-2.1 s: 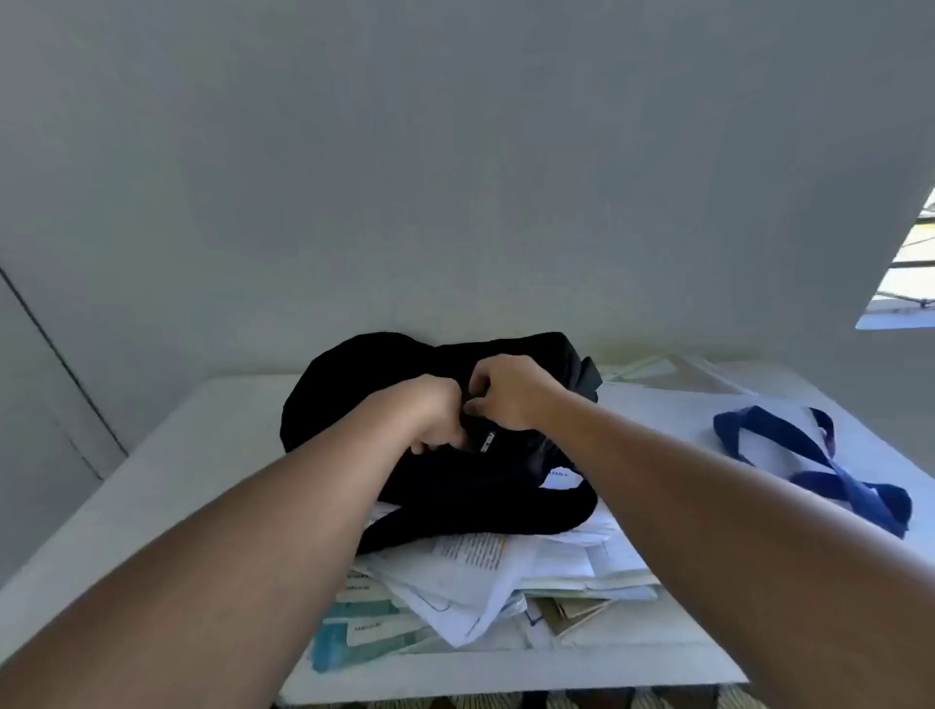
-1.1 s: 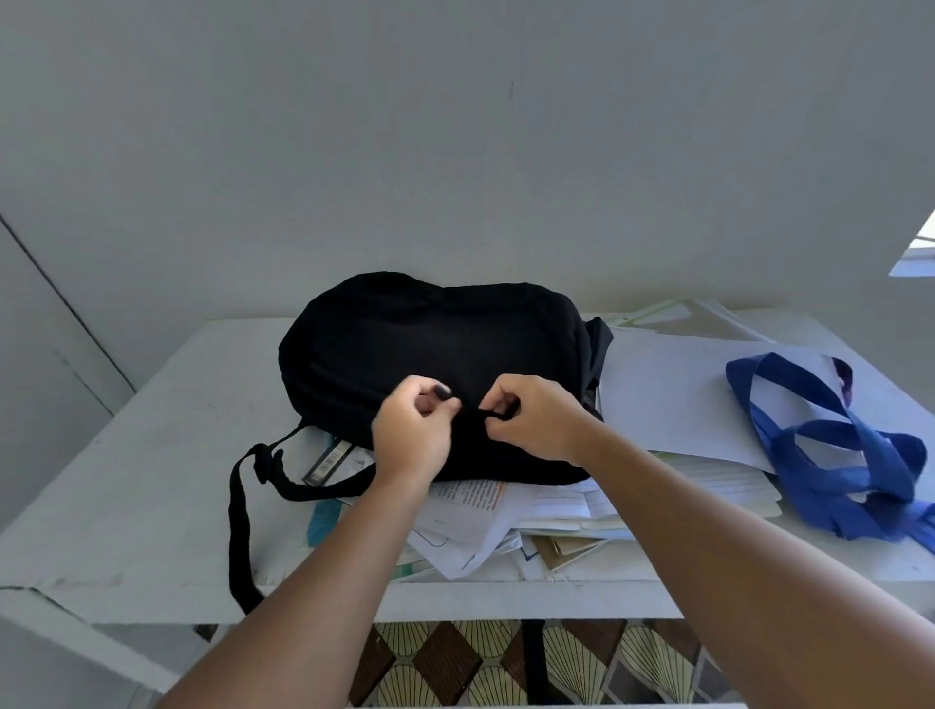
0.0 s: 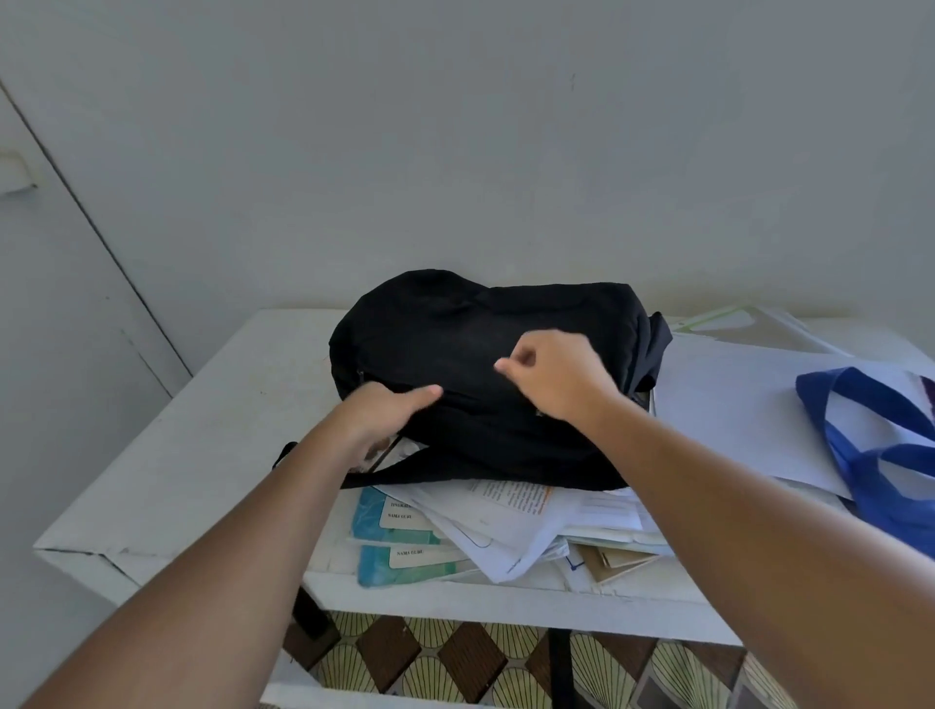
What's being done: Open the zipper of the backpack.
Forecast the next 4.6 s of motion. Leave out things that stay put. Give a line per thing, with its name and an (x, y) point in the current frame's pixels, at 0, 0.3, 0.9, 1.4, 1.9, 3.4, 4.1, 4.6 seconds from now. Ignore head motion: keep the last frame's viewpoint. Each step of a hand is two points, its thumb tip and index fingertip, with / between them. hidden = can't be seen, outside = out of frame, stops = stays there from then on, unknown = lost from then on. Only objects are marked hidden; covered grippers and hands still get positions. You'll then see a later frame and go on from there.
black backpack: (482, 373) (482, 364) (403, 367) (378, 400) (366, 378) (395, 377) (391, 372) (378, 376)
left hand: (436, 383)/(404, 414) (429, 397)/(425, 412) (446, 385)/(452, 373) (428, 341)/(424, 354) (476, 396)/(461, 364) (466, 341)/(467, 346) (466, 378)/(473, 376) (481, 397)/(470, 389)
right hand: (500, 359)/(516, 373) (614, 332)/(606, 317) (504, 349)/(476, 344) (457, 401)/(457, 421) (486, 347)/(472, 320) (488, 342)/(478, 342) (489, 378)/(481, 374) (484, 383)/(484, 386)

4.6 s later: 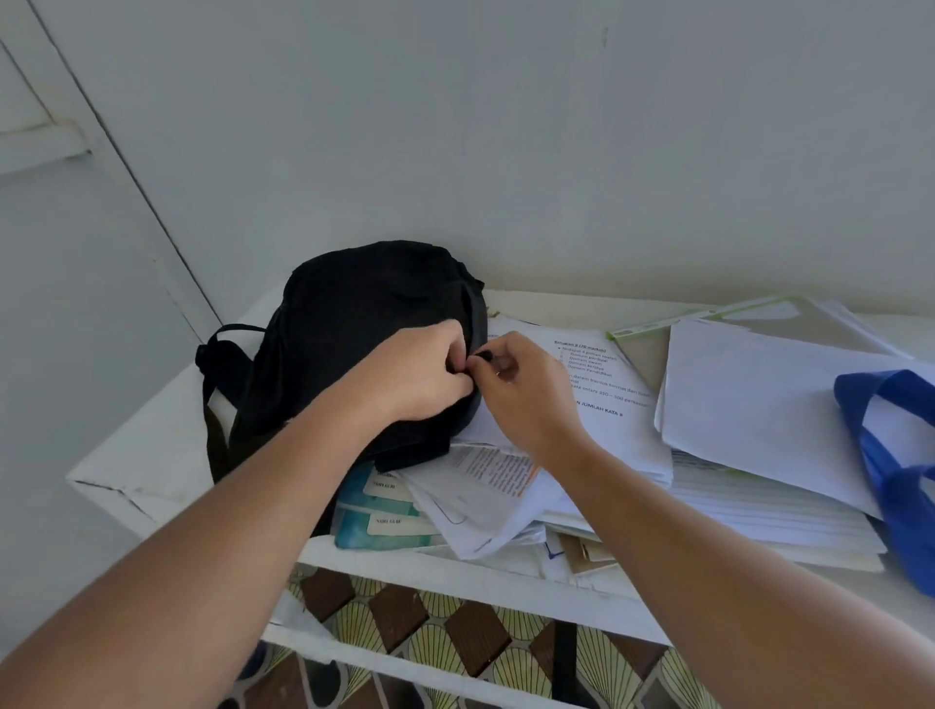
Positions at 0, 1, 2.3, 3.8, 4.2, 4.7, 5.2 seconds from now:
black backpack: (365, 344) (336, 400) (214, 389) (121, 362) (162, 365) (26, 318) (288, 351)
left hand: (469, 373)/(459, 364) (443, 381)/(435, 399) (269, 430)/(272, 450) (256, 376)/(259, 352) (313, 477)/(325, 436) (254, 346)/(241, 354) (494, 376)/(479, 377)
right hand: (475, 359)/(475, 362) (473, 371)/(461, 368) (290, 419)/(293, 412) (257, 441)/(277, 424) (441, 339)/(473, 331) (398, 217)/(425, 236) (535, 301)/(551, 299)

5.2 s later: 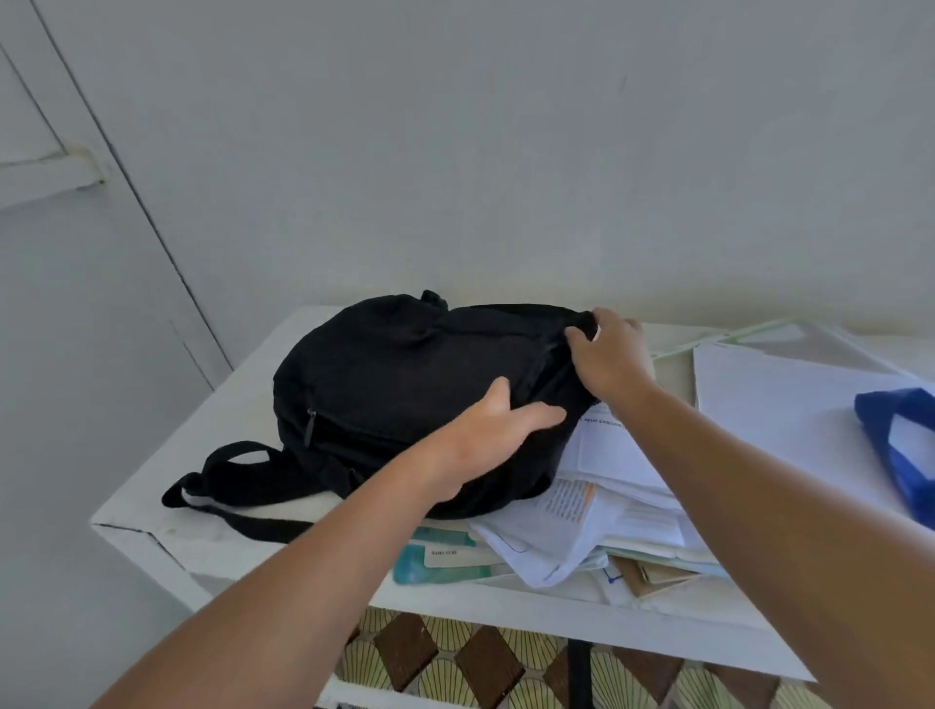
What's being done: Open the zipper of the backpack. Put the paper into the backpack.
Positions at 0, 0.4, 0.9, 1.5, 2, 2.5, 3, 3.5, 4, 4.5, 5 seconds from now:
black backpack: (431, 392) (383, 398) (393, 407) (554, 424) (869, 363) stops
stack of blank white paper: (804, 417) (804, 417) (804, 417) (804, 417) (804, 417) (877, 436) (876, 426) (866, 389) (847, 296) (873, 318) outside
clear folder with green spine: (738, 348) (738, 348) (738, 348) (738, 348) (738, 348) (738, 348) (738, 348) hidden hidden hidden (759, 409)
left hand: (555, 404)/(535, 405) (385, 347)/(397, 346) (251, 355)/(228, 351) (575, 305)/(565, 306) (772, 400)/(765, 387) (837, 423)/(825, 349) (869, 401)/(818, 334) (832, 335)/(823, 320) (733, 240)/(717, 228) (746, 307)/(718, 279) (845, 438)/(811, 425)
right hand: (574, 329)/(585, 326) (445, 331)/(463, 330) (398, 363)/(417, 350) (649, 336)/(648, 338) (827, 388)/(820, 377) (871, 416)/outside (906, 401)/outside (893, 345)/outside (814, 317)/(807, 304) (827, 349)/(834, 334) outside

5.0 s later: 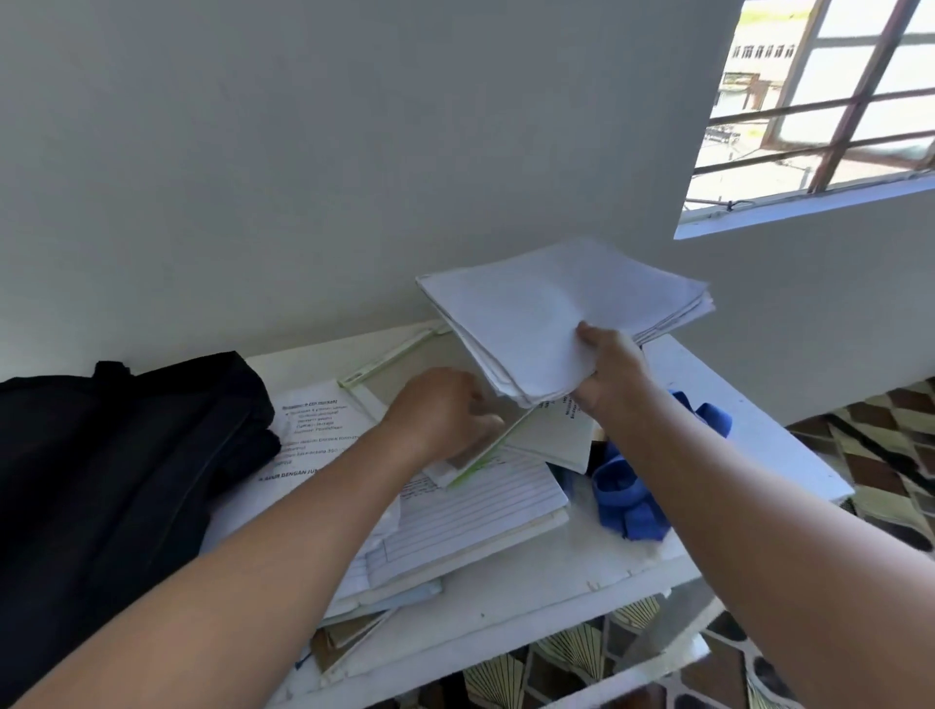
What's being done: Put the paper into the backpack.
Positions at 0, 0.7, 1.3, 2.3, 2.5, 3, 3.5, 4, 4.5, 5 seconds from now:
stack of blank white paper: (562, 310) (535, 295) (482, 381) (470, 415) (454, 394) (352, 242) (452, 255) (347, 324) (254, 401) (139, 484)
clear folder with green spine: (446, 402) (464, 425) (420, 409) (448, 415) (433, 395) (335, 244) (440, 240) (340, 304) (259, 375) (153, 463)
left hand: (501, 412)/(483, 405) (488, 386)/(478, 402) (353, 254)/(342, 279) (427, 390)/(412, 389) (393, 384)/(396, 369) (338, 333)/(316, 315) (340, 324)/(295, 365) (277, 346)/(276, 323) (129, 391)/(121, 365) (7, 502)/outside
right hand: (568, 332)/(571, 324) (554, 315)/(545, 314) (519, 379)/(524, 371) (524, 361)/(576, 369) (498, 339)/(568, 356) (396, 268)/(408, 245) (458, 264)/(472, 259) (458, 306)/(503, 328) (380, 370)/(369, 369) (207, 408)/(213, 415)

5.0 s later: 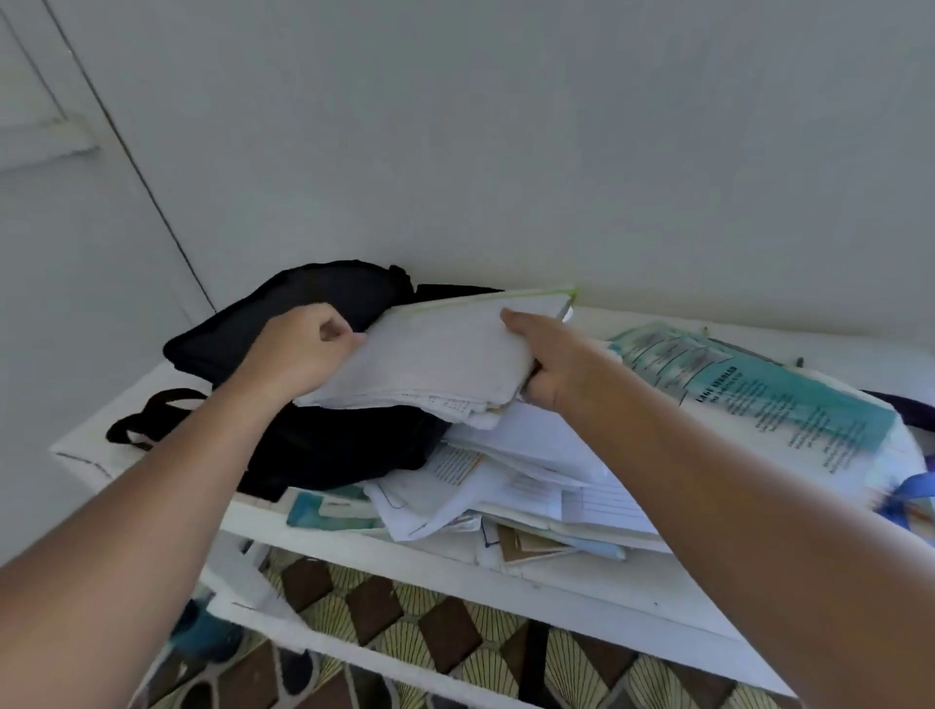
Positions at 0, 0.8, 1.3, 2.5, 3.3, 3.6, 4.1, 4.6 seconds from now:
black backpack: (321, 380) (344, 366) (306, 356) (355, 351) stops
stack of blank white paper: (431, 358) (355, 351) (315, 347) (381, 350) stops
clear folder with green spine: (438, 348) (353, 342) (309, 339) (396, 343) stops
stack of printed sheets: (533, 446) (533, 446) (533, 446) (553, 402) (647, 342) (693, 295) (755, 222) (713, 288)
left hand: (364, 336)/(353, 341) (262, 320)/(271, 284) (359, 298)/(350, 284) (554, 371)/(567, 366) (620, 321)/(596, 314) (650, 269)/(651, 263) (652, 265)/(641, 248) (537, 263)/(539, 280)

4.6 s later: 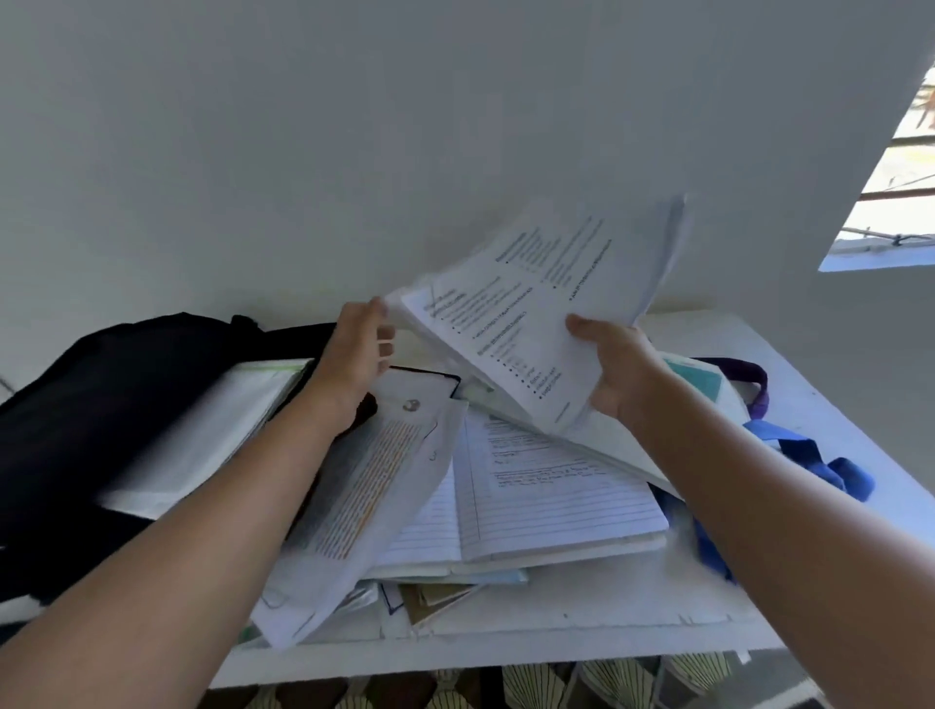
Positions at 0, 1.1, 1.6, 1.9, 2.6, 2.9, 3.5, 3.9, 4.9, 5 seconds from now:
stack of printed sheets: (541, 307) (513, 335) (518, 320) (560, 301) (559, 320) (555, 357) (472, 428) (469, 441) (453, 432) (473, 450)
clear folder with printed cover page: (365, 490) (388, 472) (423, 497) (512, 490) (493, 522) (487, 500) (408, 509) (390, 528) (353, 517) (377, 524)
left hand: (387, 300)/(394, 315) (419, 451)/(415, 436) (430, 420)/(436, 416) (563, 412)/(544, 408) (509, 420)/(493, 436) (396, 335)/(402, 344) (402, 321)/(390, 328) (423, 334)/(398, 324) (440, 329)/(428, 346) (507, 375)/(497, 387)
right hand: (560, 327)/(567, 315) (541, 359)/(542, 347) (555, 348)/(554, 334) (588, 331)/(586, 316) (575, 346)/(568, 343) (577, 382)/(575, 373) (500, 435)/(505, 428) (533, 435)/(542, 415) (497, 425)/(516, 400) (513, 413)/(526, 407)

